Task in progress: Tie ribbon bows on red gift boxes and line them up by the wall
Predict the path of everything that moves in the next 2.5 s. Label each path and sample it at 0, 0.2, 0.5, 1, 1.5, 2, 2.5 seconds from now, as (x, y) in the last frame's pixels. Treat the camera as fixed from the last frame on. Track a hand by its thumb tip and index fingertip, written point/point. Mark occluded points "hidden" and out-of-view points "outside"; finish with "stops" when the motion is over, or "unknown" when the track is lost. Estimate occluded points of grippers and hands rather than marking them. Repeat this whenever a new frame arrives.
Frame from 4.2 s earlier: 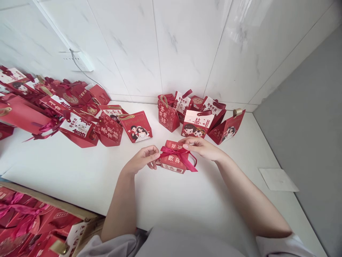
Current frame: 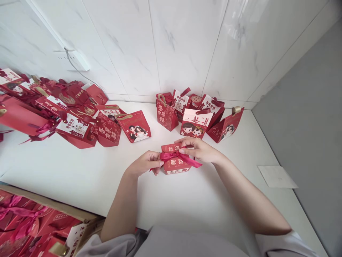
red gift box with magenta ribbon bow: (176, 158) (176, 159) (175, 160) (175, 159) (176, 159) (172, 155) (165, 159)
left hand: (165, 163)/(161, 168) (164, 164)/(161, 168) (164, 165)/(160, 169) (153, 147)/(161, 146) (167, 155)/(165, 162) (164, 146)/(167, 152) (157, 141)/(160, 144)
right hand: (180, 150)/(181, 153) (180, 149)/(184, 152) (180, 149)/(185, 151) (180, 146)/(184, 152) (181, 142)/(181, 141) (164, 172)/(165, 177) (163, 185)/(170, 186)

